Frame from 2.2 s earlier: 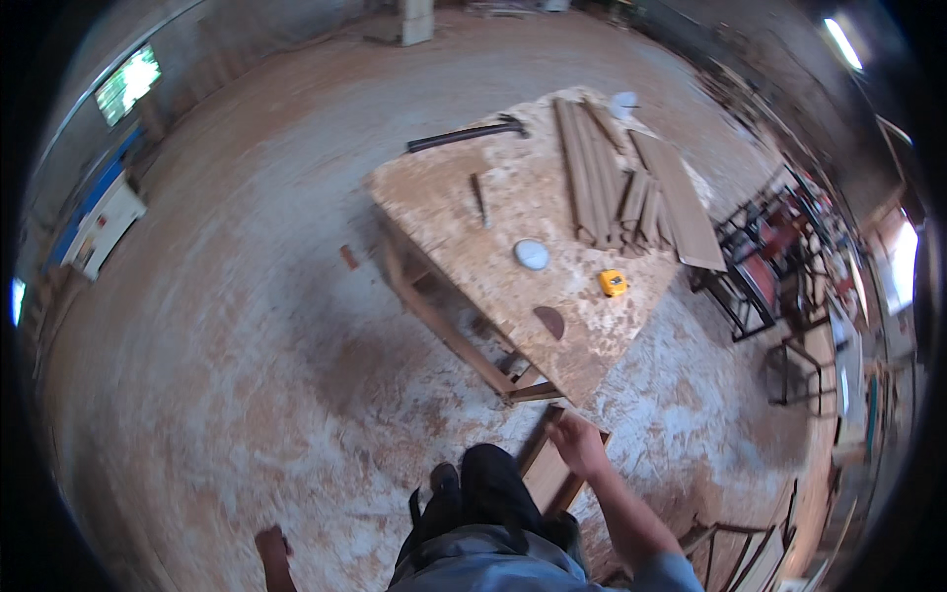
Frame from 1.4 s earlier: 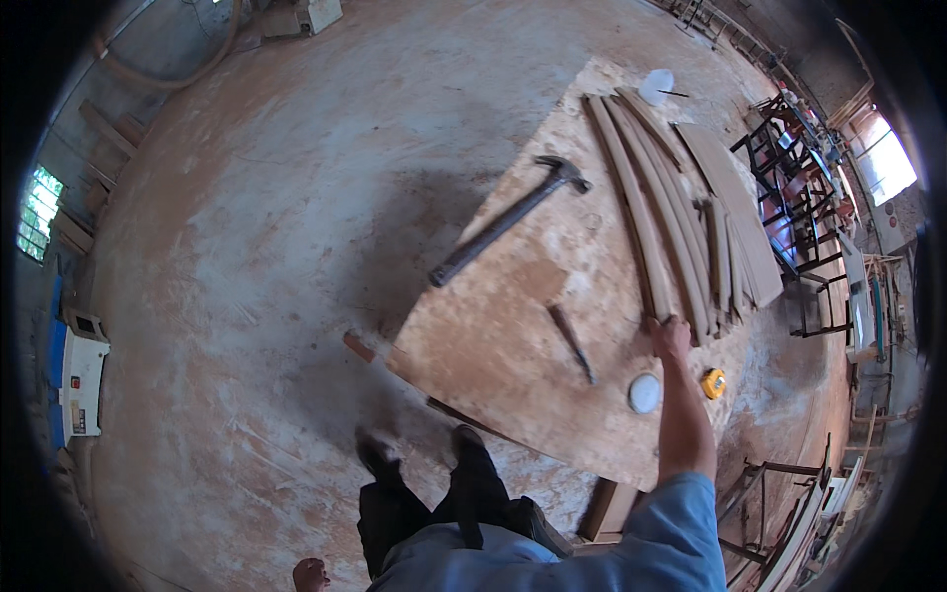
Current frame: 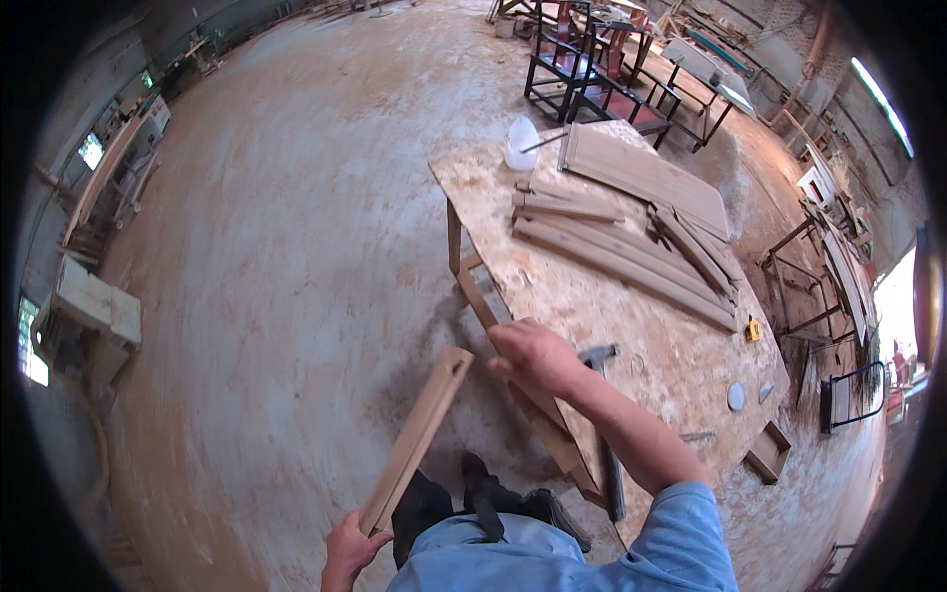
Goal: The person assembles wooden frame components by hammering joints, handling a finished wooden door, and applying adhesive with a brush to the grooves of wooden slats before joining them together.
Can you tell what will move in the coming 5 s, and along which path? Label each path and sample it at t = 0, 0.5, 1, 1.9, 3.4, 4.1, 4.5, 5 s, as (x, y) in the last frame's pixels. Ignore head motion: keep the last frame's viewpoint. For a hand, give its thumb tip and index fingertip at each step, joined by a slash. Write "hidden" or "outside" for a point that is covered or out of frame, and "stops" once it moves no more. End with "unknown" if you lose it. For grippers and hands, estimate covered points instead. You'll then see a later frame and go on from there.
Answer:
long grooved wooden slat: (410, 448) (354, 291) (390, 240) (400, 216) (402, 200) (403, 209) (406, 217) (404, 222)
dark-handled glue brush: (545, 142) (545, 142) (545, 150) (534, 149) (494, 109) (484, 115) (493, 130) (488, 138)
left hand: (390, 535)/(362, 518) (331, 331)/(325, 335) (350, 254)/(349, 252) (355, 204)/(359, 207) (364, 216)/(364, 217) (367, 227)/(363, 225) (370, 232)/(368, 234) (366, 232)/(369, 237)
right hand: (498, 364)/(498, 338) (560, 179)/(567, 184) (559, 140)/(557, 150) (546, 154)/(542, 159) (515, 109)/(512, 117) (489, 119)/(488, 127) (504, 131)/(500, 141) (496, 142)/(494, 149)

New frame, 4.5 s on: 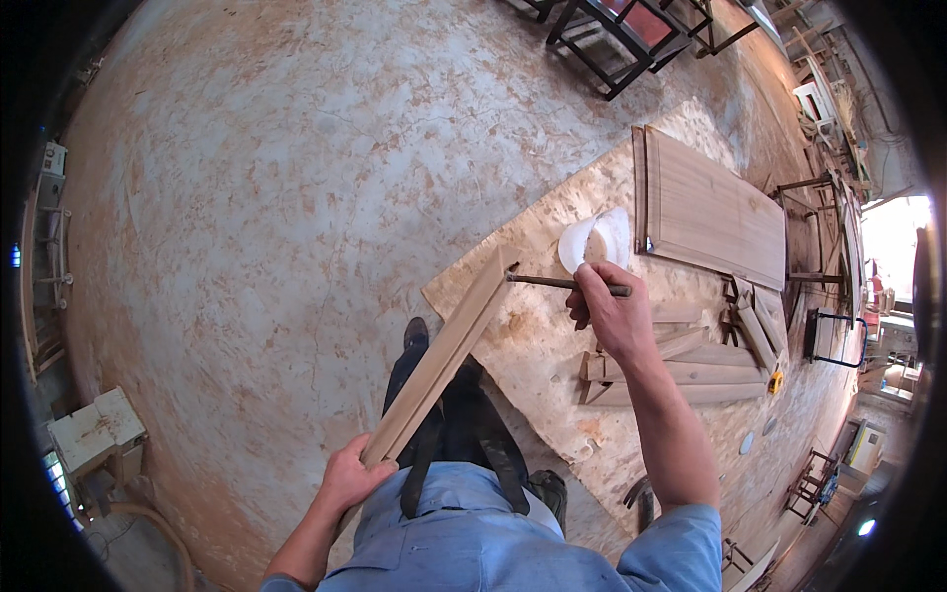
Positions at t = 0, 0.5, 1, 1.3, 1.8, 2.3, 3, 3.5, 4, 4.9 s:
long grooved wooden slat: (416, 392) (415, 394) (407, 400) (406, 399) (409, 398) (412, 393) (412, 392) (410, 394) (404, 400) (413, 339)
dark-handled glue brush: (567, 283) (555, 296) (682, 288) (630, 277) (667, 281) (572, 275) (556, 272) (563, 313) (577, 295) (620, 277)
left hand: (393, 467)/(379, 439) (386, 464)/(381, 440) (383, 460)/(386, 442) (389, 471)/(382, 448) (394, 471)/(371, 447) (392, 466)/(364, 441) (394, 464)/(369, 445) (396, 467)/(373, 445) (394, 473)/(381, 448) (395, 445)/(388, 413)
right hand: (581, 267)/(571, 285) (566, 290)/(557, 297) (698, 286)/(686, 288) (635, 275)/(630, 270) (690, 279)/(682, 286) (575, 266)/(572, 274) (561, 273)/(559, 277) (569, 315)/(567, 319) (588, 299)/(579, 298) (626, 270)/(624, 267)

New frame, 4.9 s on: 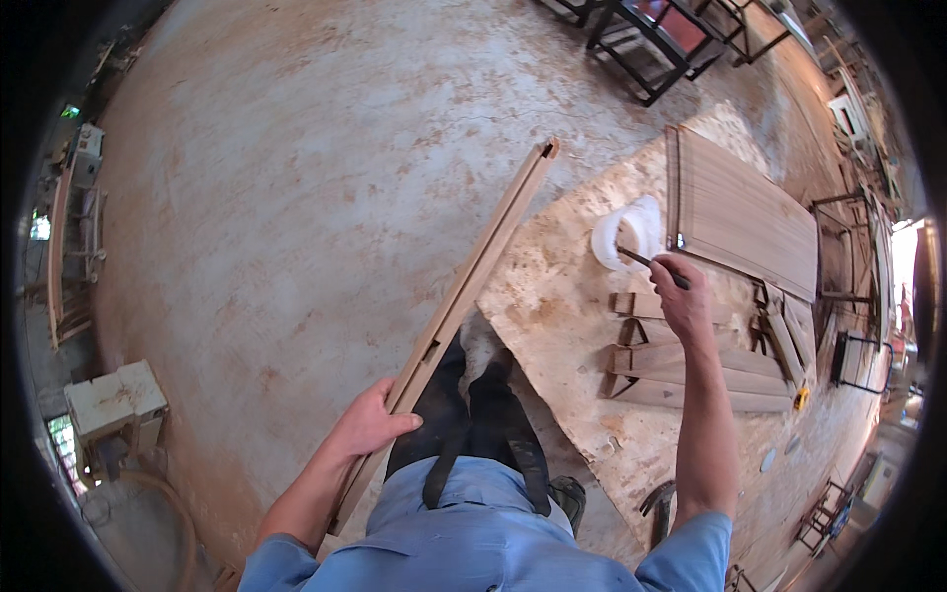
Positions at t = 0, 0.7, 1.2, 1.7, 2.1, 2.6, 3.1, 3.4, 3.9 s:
long grooved wooden slat: (445, 318) (457, 290) (462, 289) (457, 277) (454, 272) (455, 234) (299, 261) (339, 271) (344, 294)
dark-handled glue brush: (651, 265) (653, 303) (546, 317) (516, 339) (515, 337) (552, 327) (672, 271) (674, 268) (688, 303)
left hand: (417, 422)/(413, 390) (442, 381)/(418, 341) (446, 384)/(420, 342) (441, 379)/(420, 338) (436, 380)/(421, 336) (417, 357)/(386, 315) (274, 255)/(280, 204) (301, 269)/(312, 245) (330, 280)/(343, 274)
right hand: (658, 263)/(656, 261) (689, 292)/(678, 300) (547, 319)/(548, 321) (514, 345)/(517, 339) (516, 341)/(512, 339) (565, 332)/(559, 326) (662, 267)/(658, 261) (670, 257)/(661, 259) (709, 293)/(696, 297)

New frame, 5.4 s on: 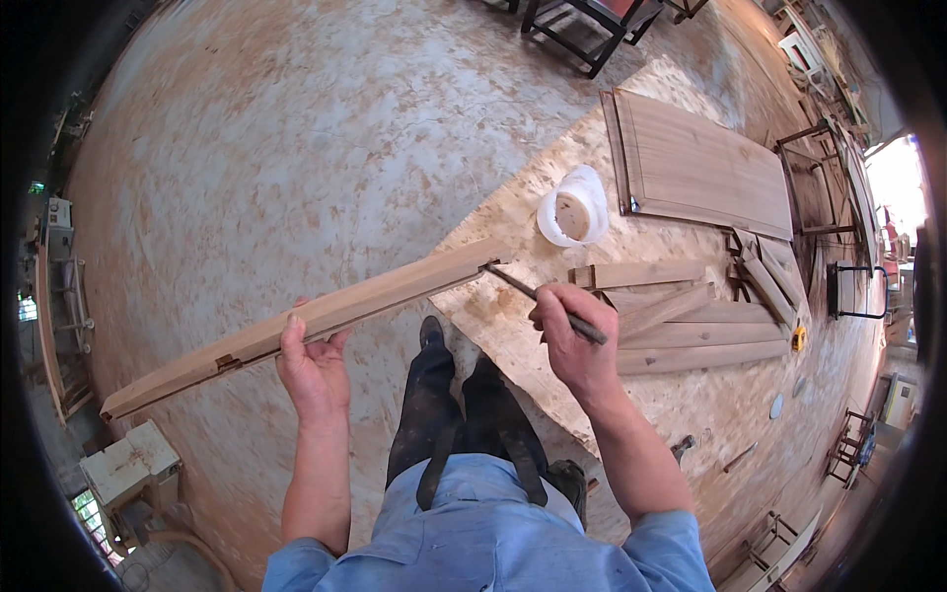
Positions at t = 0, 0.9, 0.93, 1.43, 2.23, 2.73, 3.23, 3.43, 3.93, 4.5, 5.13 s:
long grooved wooden slat: (303, 323) (318, 316) (320, 316) (331, 315) (325, 307) (325, 308) (323, 310) (325, 309) (321, 310) (320, 311) (253, 376)
dark-handled glue brush: (543, 300) (572, 293) (574, 291) (562, 298) (615, 238) (632, 243) (571, 251) (569, 247) (557, 251) (567, 250) (638, 207)
left hand: (294, 320)/(303, 302) (282, 316)/(294, 311) (282, 316)/(294, 312) (290, 318)/(303, 316) (283, 309)/(297, 308) (286, 305)/(301, 306) (278, 309)/(296, 310) (278, 309)/(296, 310) (274, 309)/(292, 309) (275, 312)/(291, 312) (220, 373)/(228, 366)
right hand: (543, 298)/(539, 300) (583, 297)/(573, 294) (585, 295)/(575, 292) (573, 300)/(561, 299) (605, 222)/(597, 228) (669, 231)/(652, 240) (612, 229)/(596, 241) (601, 224)/(588, 237) (597, 226)/(581, 240) (593, 227)/(580, 240) (649, 191)/(642, 207)

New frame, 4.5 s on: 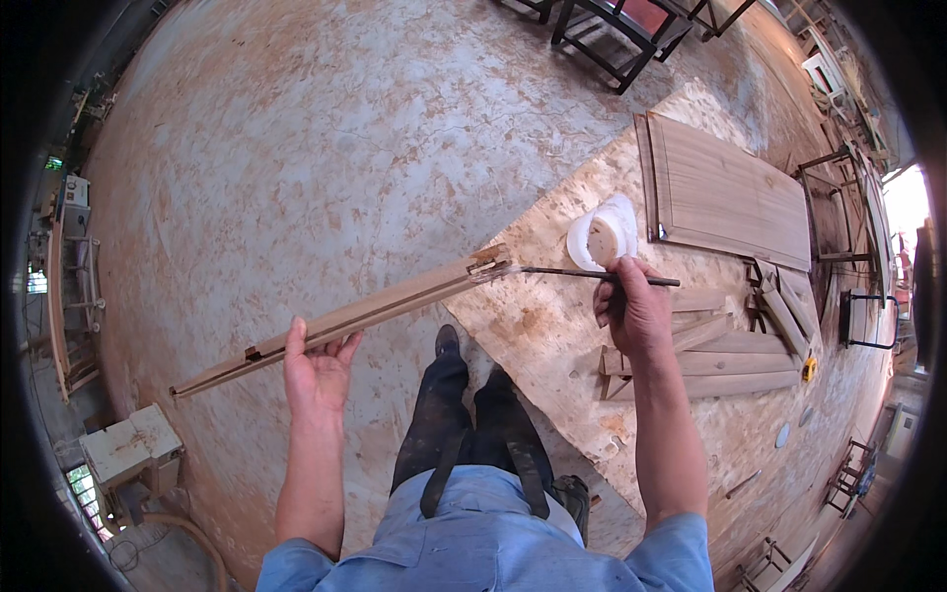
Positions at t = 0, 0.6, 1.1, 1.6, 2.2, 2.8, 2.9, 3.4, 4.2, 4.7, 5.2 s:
long grooved wooden slat: (340, 320) (268, 380) (297, 435) (382, 491) (401, 449) (397, 437) (397, 437) (397, 437) (397, 437) hidden hidden
dark-handled glue brush: (595, 275) (666, 233) (676, 205) hidden hidden hidden hidden (641, 245) stops
short mitered wooden slat: (784, 321) (784, 321) (784, 321) (784, 321) (784, 321) (784, 321) (784, 321) (784, 321) (780, 322) (718, 415) (558, 360)
left hand: (296, 320)/(311, 320) (236, 376)/(244, 369) (321, 476)/(313, 470) (401, 508)/(393, 504) (412, 475)/(407, 471) (422, 485)/(409, 479) (423, 500)/(414, 492) (330, 501)/(326, 492) (380, 499)/(365, 482) (634, 467)/(697, 417) (504, 417)/(487, 371)
right hand: (623, 256)/(609, 267) (678, 220)/(670, 235) (695, 204)/(680, 210) (553, 422)/(558, 415) (527, 437)/(532, 436) (512, 481)/(516, 486) (499, 497)/(504, 500) (637, 493)/(640, 486) (774, 316)/(776, 308) (673, 432)/(676, 417) (700, 327)/(694, 315)

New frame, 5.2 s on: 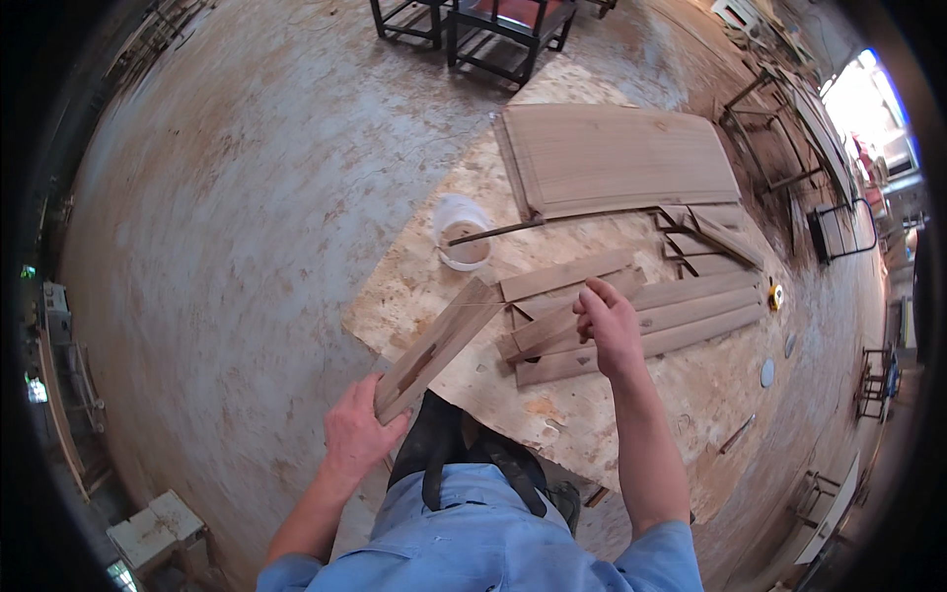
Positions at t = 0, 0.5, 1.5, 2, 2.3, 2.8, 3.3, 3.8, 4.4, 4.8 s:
dark-handled glue brush: (494, 232) (484, 235) (487, 257) (476, 262) (485, 259) (466, 273) (472, 277) (474, 291) (468, 307) (471, 305)
short mitered wooden slat: (429, 352) (364, 312) (340, 303) (337, 302) (334, 297) (326, 294) (324, 295) (330, 290) stops
left hand: (405, 414)/(378, 375) (367, 397)/(344, 366) (356, 390)/(342, 356) (352, 392)/(339, 355) (351, 391)/(336, 354) (348, 381)/(327, 363) (344, 379)/(329, 360) (349, 380)/(334, 352) stops
right hand: (582, 289)/(582, 279) (500, 224)/(494, 232) (518, 244)/(512, 246) (503, 256)/(495, 255) (513, 253)/(506, 254) (487, 281)/(484, 281) (498, 278)/(492, 277) (489, 298)/(486, 297) (501, 306)/(493, 309) (507, 293)/(498, 304)

